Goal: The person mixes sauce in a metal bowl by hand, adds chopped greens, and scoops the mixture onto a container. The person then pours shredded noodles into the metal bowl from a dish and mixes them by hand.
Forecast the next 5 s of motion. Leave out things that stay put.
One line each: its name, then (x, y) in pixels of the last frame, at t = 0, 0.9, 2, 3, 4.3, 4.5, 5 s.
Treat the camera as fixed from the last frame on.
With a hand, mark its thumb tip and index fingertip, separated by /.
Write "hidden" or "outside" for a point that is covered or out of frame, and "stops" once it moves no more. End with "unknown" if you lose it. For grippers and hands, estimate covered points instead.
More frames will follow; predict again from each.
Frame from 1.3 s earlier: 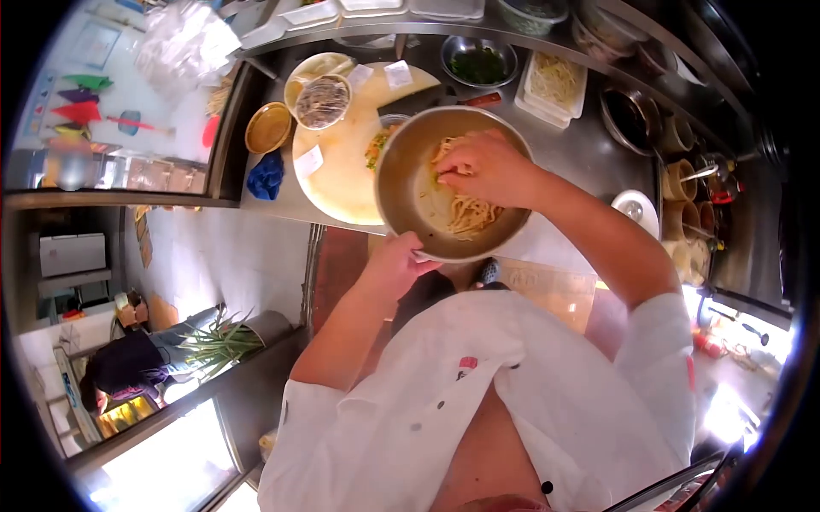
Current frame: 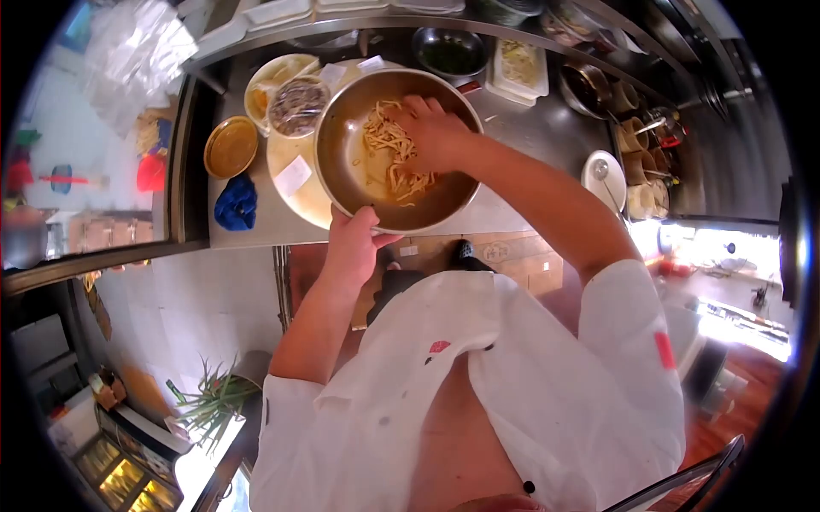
large metal mixing bowl: (398, 150) (543, 168) (543, 176) (558, 158) (539, 160) (547, 156) (525, 158)
bunch of shredded noodles: (396, 151) (533, 166) (545, 140) (557, 143) (554, 157) (530, 143) (510, 170)
left hand: (371, 213)/(371, 192) (523, 207)/(523, 202) (522, 219)/(522, 212) (543, 197)/(530, 178) (513, 198)/(502, 176) (522, 192)/(509, 166) (501, 190)/(487, 167)
right hand: (407, 161)/(391, 111) (529, 196)/(517, 187) (550, 173)/(542, 163) (550, 167)/(549, 164) (569, 155)/(563, 140) (557, 149)/(571, 141) (509, 185)/(498, 175)

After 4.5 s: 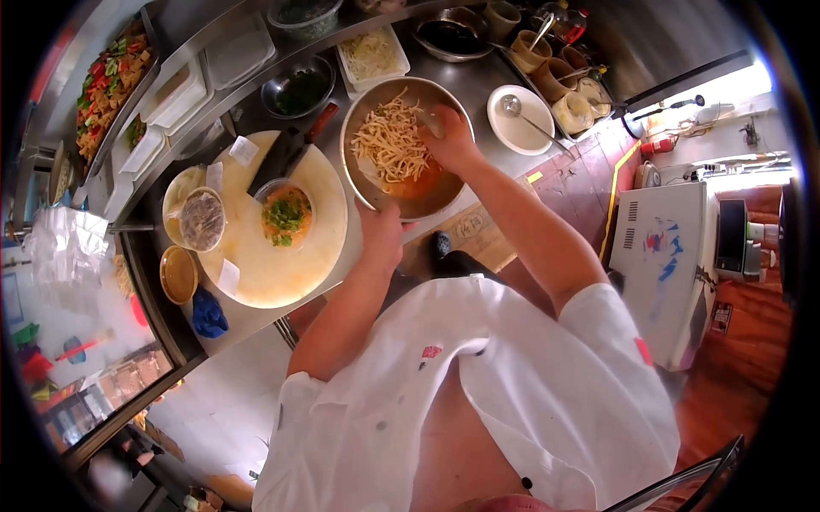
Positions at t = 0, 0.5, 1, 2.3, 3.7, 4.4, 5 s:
large metal mixing bowl: (407, 148) (389, 163) (390, 162) (347, 177) (394, 176) (413, 162) (413, 166)
bunch of shredded noodles: (393, 141) (381, 183) (384, 188) (373, 200) (394, 186) (414, 149) (398, 122)
left hand: (396, 202)/(376, 181) (377, 211)/(359, 192) (373, 215)/(358, 194) (343, 238)/(327, 216) (378, 224)/(380, 214) (395, 214)/(398, 203) (395, 215)/(396, 206)
right hand: (421, 130)/(438, 109) (388, 198)/(373, 194) (377, 183)/(375, 167) (349, 169)/(357, 151) (415, 213)/(409, 215) (418, 200)/(414, 197) (419, 162)/(414, 153)

